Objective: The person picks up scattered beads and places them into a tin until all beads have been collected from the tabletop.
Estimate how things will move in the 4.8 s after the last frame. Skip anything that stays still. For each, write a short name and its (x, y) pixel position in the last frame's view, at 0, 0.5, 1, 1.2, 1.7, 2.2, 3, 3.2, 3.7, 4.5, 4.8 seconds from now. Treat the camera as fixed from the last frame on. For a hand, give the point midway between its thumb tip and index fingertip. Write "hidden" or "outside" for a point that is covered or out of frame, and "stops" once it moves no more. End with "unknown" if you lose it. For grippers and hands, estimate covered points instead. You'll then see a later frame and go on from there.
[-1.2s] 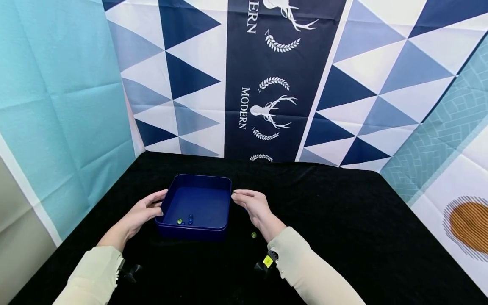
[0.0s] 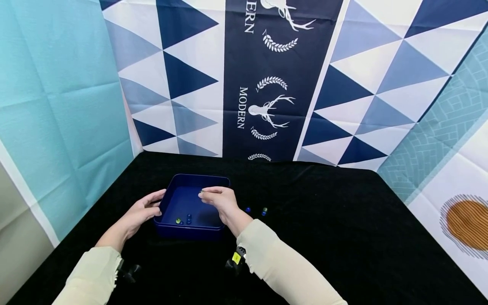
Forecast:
green glass bead: (201, 195) (171, 210) (171, 210) (171, 210) (171, 210) (171, 210) hidden hidden hidden hidden hidden
right hand: (209, 192) (209, 193) (217, 196) (222, 198) (238, 202) (252, 205) (273, 204) (276, 202) (280, 202) (274, 210) (273, 211)

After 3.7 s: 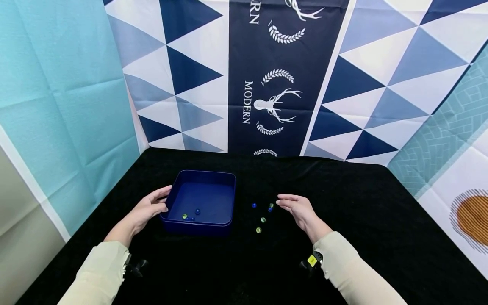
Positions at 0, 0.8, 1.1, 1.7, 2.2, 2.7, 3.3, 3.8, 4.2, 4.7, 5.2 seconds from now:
yellow-green glass bead: (271, 205) (271, 205) (272, 205) (275, 201) (271, 198) (265, 193) (252, 190) (238, 190) (226, 189) (214, 189) (196, 213)
right hand: (286, 199) (280, 206) (279, 207) (283, 201) (279, 197) (272, 192) (259, 189) (246, 188) (234, 188) (222, 188) (218, 189)

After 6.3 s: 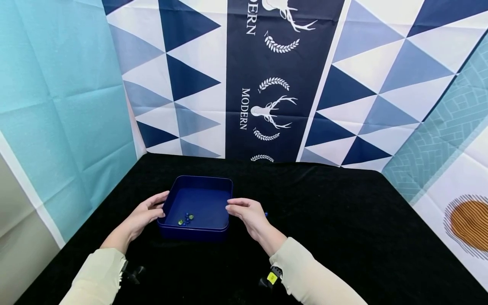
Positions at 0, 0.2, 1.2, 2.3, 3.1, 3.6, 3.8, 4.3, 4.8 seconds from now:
blue glass bead: (266, 214) (266, 214) (266, 214) (266, 214) (265, 213) (267, 211) (267, 210) (264, 206) (259, 199)
right hand: (235, 205) (239, 208) (264, 214) (281, 206) (274, 215) (275, 211) (275, 209) (272, 205) (267, 200)

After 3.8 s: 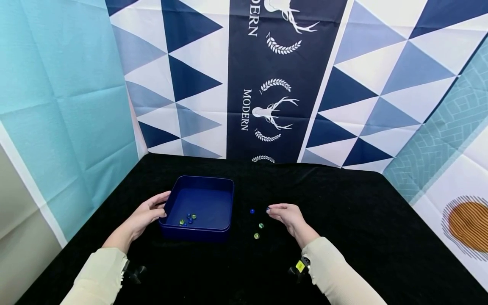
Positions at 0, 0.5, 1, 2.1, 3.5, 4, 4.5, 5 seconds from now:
blue glass bead: (268, 211) (265, 207) (260, 200) (240, 196) (206, 196) (184, 214) stops
right hand: (276, 210) (273, 206) (268, 201) (247, 194) (214, 194) (223, 196) (237, 203) (249, 210)

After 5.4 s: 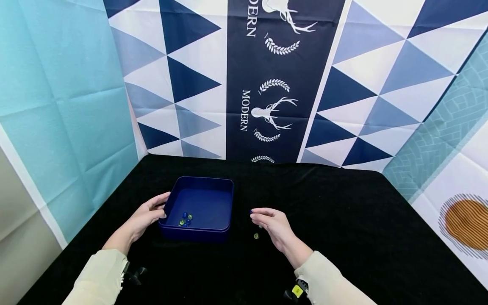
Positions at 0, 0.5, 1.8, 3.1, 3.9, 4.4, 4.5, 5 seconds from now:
green and white glass bead: (260, 226) (260, 226) (261, 225) (262, 219) (254, 207) (243, 203) (240, 202) (229, 198)
right hand: (259, 213) (274, 218) (270, 228) (271, 220) (262, 208) (250, 202) (248, 202) (236, 199)

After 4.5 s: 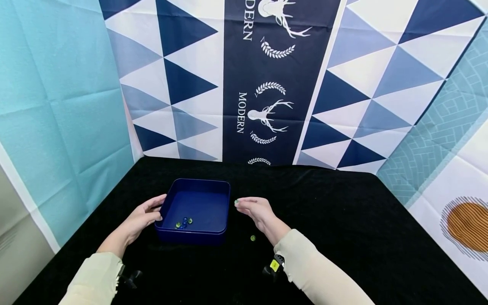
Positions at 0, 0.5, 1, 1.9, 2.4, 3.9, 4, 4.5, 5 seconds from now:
green and white glass bead: (236, 203) (226, 199) (214, 198) (192, 212) stops
right hand: (244, 203) (233, 200) (221, 199) (209, 196) (215, 197) (245, 219) (247, 221) (254, 230) (261, 235)

